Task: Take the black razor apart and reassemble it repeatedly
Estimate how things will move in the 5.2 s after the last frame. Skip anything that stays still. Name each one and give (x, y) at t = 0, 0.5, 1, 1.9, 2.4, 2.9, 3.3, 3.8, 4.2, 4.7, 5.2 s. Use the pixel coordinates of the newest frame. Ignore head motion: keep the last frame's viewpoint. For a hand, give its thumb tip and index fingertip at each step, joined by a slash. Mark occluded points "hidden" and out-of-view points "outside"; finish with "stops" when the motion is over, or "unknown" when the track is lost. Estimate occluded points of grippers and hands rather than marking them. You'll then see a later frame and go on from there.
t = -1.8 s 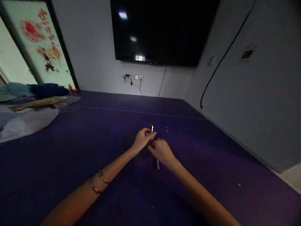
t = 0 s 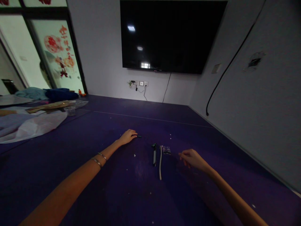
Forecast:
black and silver razor handle: (154, 155) (154, 155) (154, 155) (154, 155) (154, 155) (154, 155) (154, 155) (154, 155) (155, 156) (155, 152) (159, 147)
left hand: (137, 136)/(138, 135) (138, 135)/(139, 137) (157, 144)/(159, 147) (165, 154)/(167, 147) (165, 154)/(167, 148) (164, 154)/(167, 149) (164, 154)/(166, 150) (164, 153)/(167, 146) (155, 150)/(152, 151) (158, 159)/(154, 158) (159, 152)/(156, 153)
right hand: (178, 154)/(181, 161) (180, 154)/(181, 162) (170, 148)/(166, 145) (171, 147)/(167, 147) (170, 148)/(166, 148) (170, 149)/(166, 150) (170, 150)/(166, 150) (171, 150)/(167, 148) (173, 146)/(170, 145) (173, 144)/(169, 143) (165, 147)/(163, 144)

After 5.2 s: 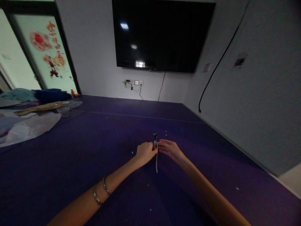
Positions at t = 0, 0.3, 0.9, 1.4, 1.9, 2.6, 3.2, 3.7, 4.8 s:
black and silver razor handle: (155, 143) (161, 144) (203, 155) (203, 157) (205, 159) stops
slim white toothbrush: (157, 158) (157, 158) (157, 156) (157, 156) (173, 154) (215, 158) (212, 161) stops
clear razor cartridge pack: (163, 146) (163, 146) (163, 146) (163, 146) (163, 146) (163, 146) (162, 147) (162, 146) (185, 157)
left hand: (155, 149)/(152, 149) (162, 151)/(159, 151) (160, 159)/(153, 160) (157, 156)/(154, 159) (170, 159)/(167, 160) (159, 144)/(158, 144) (160, 151)/(161, 144) (161, 149)/(162, 142) (178, 162)/(177, 149)
right hand: (160, 143)/(159, 141) (160, 145)/(159, 144) (203, 153)/(201, 153) (201, 153)/(200, 155) (171, 151)/(171, 149) (212, 153)/(210, 155) (209, 157)/(209, 159) (208, 157)/(208, 159) (188, 164)/(183, 151)

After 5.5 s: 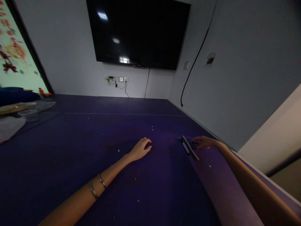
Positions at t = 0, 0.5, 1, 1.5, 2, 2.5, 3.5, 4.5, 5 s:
left hand: (151, 147)/(152, 144) (150, 147)/(152, 145) (149, 147)/(151, 145) (136, 144)/(136, 140) (127, 142)/(127, 138) stops
right hand: (197, 149)/(191, 141) (196, 148)/(191, 141) (195, 149)/(191, 137) (170, 138)/(169, 132) (155, 146)/(155, 141) (155, 146)/(155, 141) (156, 146)/(155, 141) (186, 145)/(186, 145) (186, 147)/(185, 147)

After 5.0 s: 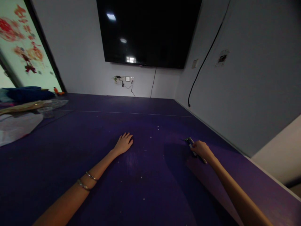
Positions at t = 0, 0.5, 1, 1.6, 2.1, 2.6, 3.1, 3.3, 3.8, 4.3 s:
black and silver razor handle: (192, 148) (191, 145) (167, 137) (156, 137) (144, 141) (142, 144) stops
slim white toothbrush: (201, 156) (201, 156) (201, 156) (201, 156) (201, 156) (201, 156) (196, 148) (196, 148) (186, 145) (152, 144)
right hand: (192, 149)/(192, 149) (191, 145)/(190, 147) (169, 140)/(167, 140) (158, 142)/(158, 142) (182, 145)/(181, 145) (197, 149)/(198, 153) (197, 151)/(203, 156) (197, 151)/(200, 154) (186, 147)/(190, 153) (151, 145)/(154, 148)

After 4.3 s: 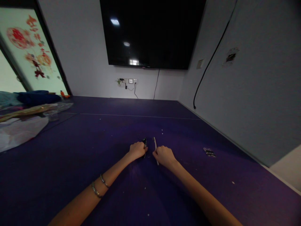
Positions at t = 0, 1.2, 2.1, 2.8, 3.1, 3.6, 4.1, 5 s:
clear razor cartridge pack: (209, 153) (209, 153) (211, 152) (204, 150) (176, 147) (158, 146) stops
left hand: (148, 148)/(144, 151) (148, 146)/(144, 149) (138, 136)/(136, 141) stops
right hand: (155, 151)/(158, 154) (150, 150)/(154, 154) (208, 153)/(211, 146) (201, 151)/(203, 145) (173, 150)/(175, 141) (155, 150)/(158, 141) (155, 151)/(158, 141) (159, 150)/(160, 140)

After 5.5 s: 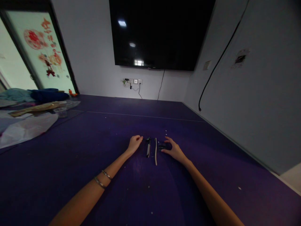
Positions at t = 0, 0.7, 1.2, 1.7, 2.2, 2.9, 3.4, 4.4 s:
black and silver razor handle: (149, 148) (149, 148) (149, 148) (149, 148) (149, 148) (148, 150) (143, 141) (134, 140)
left hand: (143, 137)/(141, 142) (133, 138)/(132, 135) (133, 138)/(131, 134) (133, 138)/(131, 135) (132, 136)/(131, 133) (153, 145)/(149, 145) (147, 136)/(145, 141) (137, 133)/(136, 138)
right hand: (163, 150)/(165, 137) (180, 145)/(178, 141) stops

